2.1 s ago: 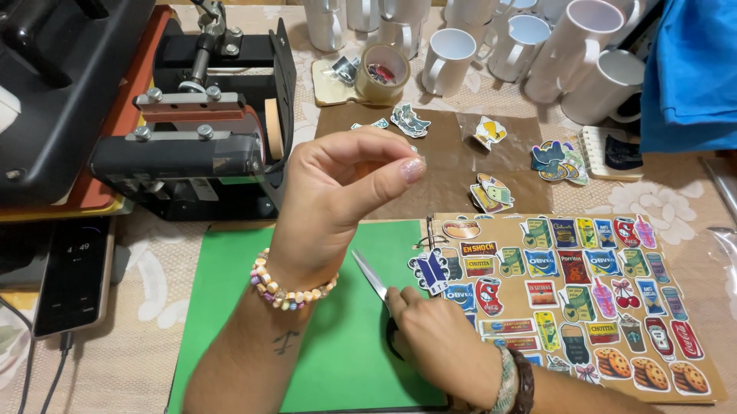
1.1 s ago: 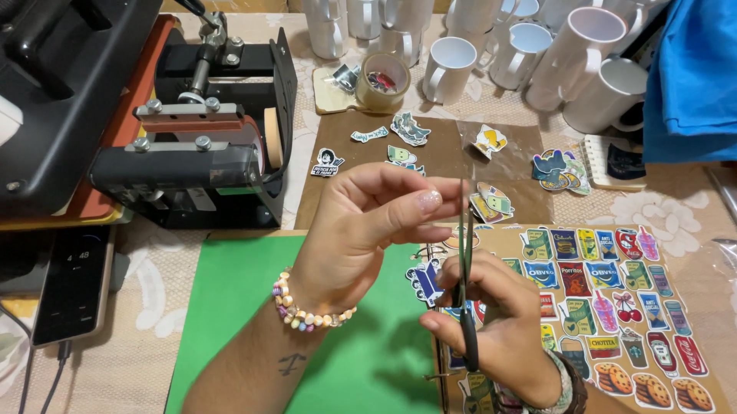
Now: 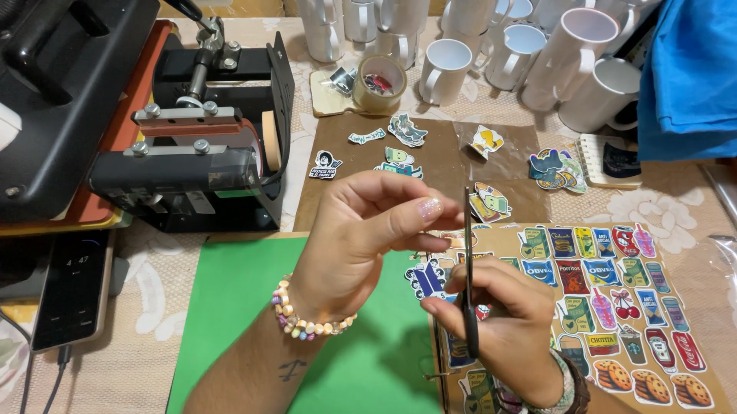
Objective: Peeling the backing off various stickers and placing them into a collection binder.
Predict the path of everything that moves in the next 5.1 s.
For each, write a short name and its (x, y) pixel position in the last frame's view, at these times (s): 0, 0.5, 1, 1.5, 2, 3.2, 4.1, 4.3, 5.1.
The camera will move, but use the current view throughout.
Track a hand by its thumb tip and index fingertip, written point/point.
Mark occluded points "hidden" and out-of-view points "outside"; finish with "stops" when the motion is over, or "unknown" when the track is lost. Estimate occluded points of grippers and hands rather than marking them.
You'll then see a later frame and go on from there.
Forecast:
black-handled scissors: (469, 290) (469, 271) (434, 307) (391, 320) stops
pale green cartoon sticker: (398, 158) (398, 158) (398, 158) (398, 158) hidden (428, 185) (438, 193) (438, 189) (456, 196)
left hand: (435, 210)/(436, 205) (416, 207)/(394, 123) (412, 213)/(424, 134) (395, 182)/(372, 103) (379, 171)/(351, 98) (428, 200)/(411, 112) (436, 214)/(420, 114) (438, 206)/(420, 110) (419, 184)/(375, 91)
right hand: (422, 299)/(449, 294) (486, 273)/(481, 262) (433, 342)/(424, 301) (418, 188)/(417, 194) (400, 163)/(405, 164) (436, 217)/(435, 216) (448, 210)/(439, 202) (450, 211)/(435, 198) (481, 222)/(472, 197)

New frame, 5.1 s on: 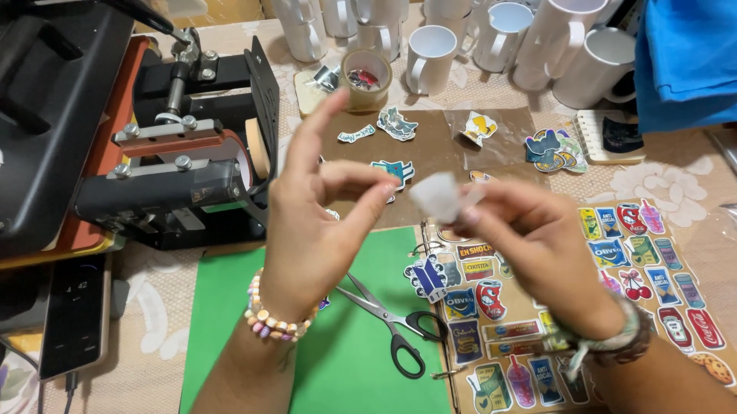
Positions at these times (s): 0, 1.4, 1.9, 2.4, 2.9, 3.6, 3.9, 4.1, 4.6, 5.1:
black-handled scissors: (390, 321) (385, 312) (460, 291) (442, 296) (446, 291) (463, 264) (460, 264) (457, 270) (395, 334) (395, 334)
pale green cartoon sticker: (438, 197) (483, 188) stops
clear tape strip: hidden (381, 184) (382, 188) (407, 206) (410, 207) hidden hidden hidden hidden hidden
left hand: (398, 187)/(341, 94) (374, 191)/(379, 180) (374, 195)/(377, 189) (390, 214)/(401, 202) (392, 214)/(405, 206) (387, 207)/(356, 111) (390, 212)/(362, 125) (391, 207)/(351, 108) (370, 184)/(322, 105) (347, 176)/(281, 95)
right hand: (469, 219)/(459, 194) (419, 336)/(394, 310) (417, 321)/(432, 286) (395, 333)/(419, 296) (398, 323)/(422, 289) (483, 261)/(473, 260) (465, 269)/(474, 255) (454, 276)/(462, 263) (425, 274)/(404, 275) (410, 192)/(421, 188)

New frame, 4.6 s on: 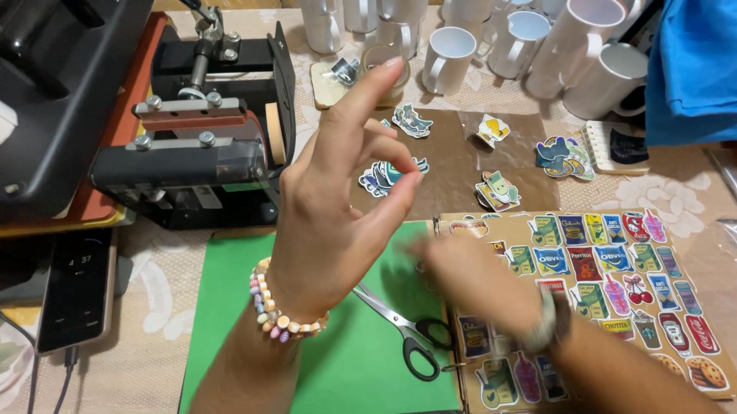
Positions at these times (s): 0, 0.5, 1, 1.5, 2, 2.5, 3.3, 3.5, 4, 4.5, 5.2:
teal robot sticker: (403, 171) (426, 169) (446, 168) (474, 191) (474, 197) (425, 249) (493, 125) stops
teal robot sticker with legs: hidden (402, 176) (402, 176) (402, 176) (402, 176) (402, 176) (402, 176) (402, 176) (402, 176) (402, 176) (424, 161)
clear tape strip: hidden hidden hidden hidden hidden hidden hidden (458, 156) (468, 159) (519, 195) (514, 222)
left hand: (414, 164)/(388, 76) (395, 154)/(354, 61) (437, 203)/(423, 89) (455, 205)/(451, 102) (466, 209)/(450, 95) (420, 173)/(377, 62) (426, 171)/(432, 159) (445, 183)/(460, 162) (454, 181)/(470, 155) (417, 163)/(424, 138) (414, 164)/(415, 158)
right hand: (437, 267)/(415, 268) (421, 188)/(432, 184) (466, 188)/(457, 173) (478, 214)/(460, 205) (475, 230)/(464, 207) (448, 269)/(433, 254) (464, 140)/(460, 133) (469, 162)/(456, 155) (470, 168)/(467, 161) (522, 196)/(524, 195) (514, 227)/(516, 223)

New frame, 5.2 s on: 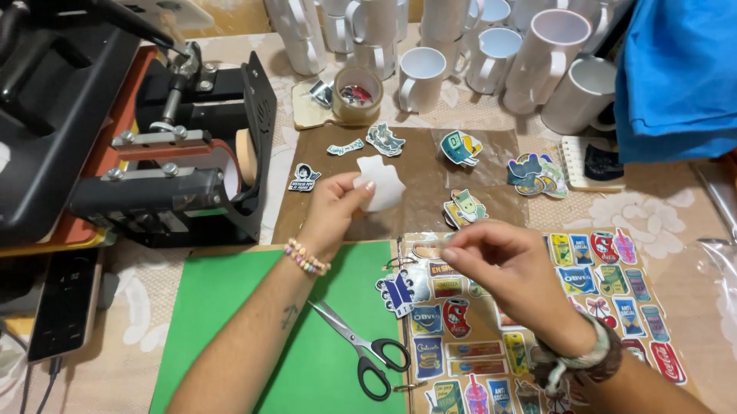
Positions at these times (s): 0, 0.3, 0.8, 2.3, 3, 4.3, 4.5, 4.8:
teal robot sticker with legs: (380, 184) (384, 210) (390, 221) (448, 146) (438, 155) stops
clear tape strip: (442, 250) (392, 235) hidden hidden hidden hidden hidden hidden
clear tape strip: hidden hidden hidden hidden (179, 201) (204, 194) (201, 199) (246, 229)
left hand: (372, 187)/(375, 180) (373, 213)/(386, 206) (380, 240)/(398, 247) (241, 271)/(246, 264) (170, 211)/(174, 210) (202, 200)/(192, 200) (199, 203)/(194, 201) (245, 227)/(241, 228)
right hand: (441, 255)/(444, 250) (390, 239)/(393, 235) (400, 245)/(406, 247) (460, 160)/(467, 151) (418, 288)/(407, 268) (403, 334)/(398, 313) (400, 337)/(398, 318) (383, 387)/(373, 353)

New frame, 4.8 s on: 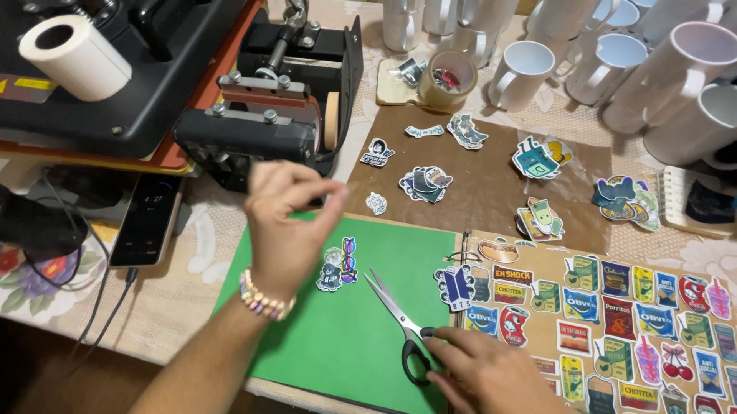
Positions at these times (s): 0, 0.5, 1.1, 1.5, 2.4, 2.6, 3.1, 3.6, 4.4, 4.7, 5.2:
black-handled scissors: (409, 328) (402, 320) (488, 343) (487, 345) (495, 310) (491, 313) (446, 321) (410, 332) stops
dark rounded sticker: (426, 182) (426, 182) (426, 182) (426, 182) (426, 182) (426, 182) (426, 182) (426, 182) (432, 175) (434, 172) (472, 241)
clear tape strip: (347, 189) (435, 246) (466, 275) (468, 273) hidden hidden hidden hidden hidden hidden hidden
left hand: (346, 187)/(341, 187) (430, 253)/(434, 243) (448, 278)/(452, 273) (453, 276)/(457, 271) (434, 267)/(416, 194) (442, 266)/(430, 190) (422, 261)/(418, 193) (398, 226)/(350, 164) (385, 224)/(347, 169) (385, 222)/(349, 167) (448, 262)/(413, 181)
right hand: (432, 376)/(427, 341) (420, 351)/(415, 326) (456, 392)/(473, 359) (450, 378)/(472, 358) (505, 317)/(512, 303) (520, 322)/(509, 304) (468, 360)/(456, 320) (437, 234)/(427, 210) (425, 196)/(425, 187) (426, 165)/(421, 164) (488, 232)/(470, 228)

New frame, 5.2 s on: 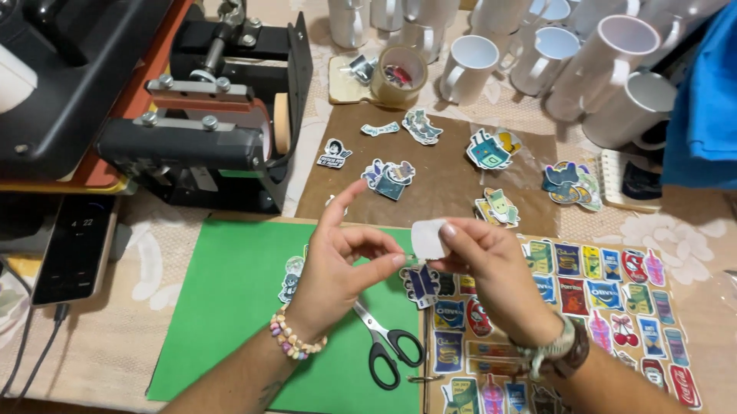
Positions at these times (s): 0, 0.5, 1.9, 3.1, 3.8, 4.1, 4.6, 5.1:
black-handled scissors: (378, 334) (378, 334) (378, 334) (464, 333) (470, 335) (480, 317) (460, 308) (400, 345)
dark rounded sticker: (430, 239) (480, 270) (506, 210) stops
left hand: (405, 265)/(365, 184) (472, 273)/(427, 187) (418, 288)/(424, 266) (432, 269)/(440, 260) (444, 264)/(453, 257) (427, 271)/(428, 248) (412, 259)/(390, 177) (380, 248)/(357, 180)
right hand: (443, 229)/(427, 226) (495, 276)/(471, 251) (415, 342)/(414, 324) (433, 385)/(444, 334) (431, 366)/(454, 335) (447, 340)/(474, 320) (483, 325)/(477, 301) (396, 381)/(401, 339)

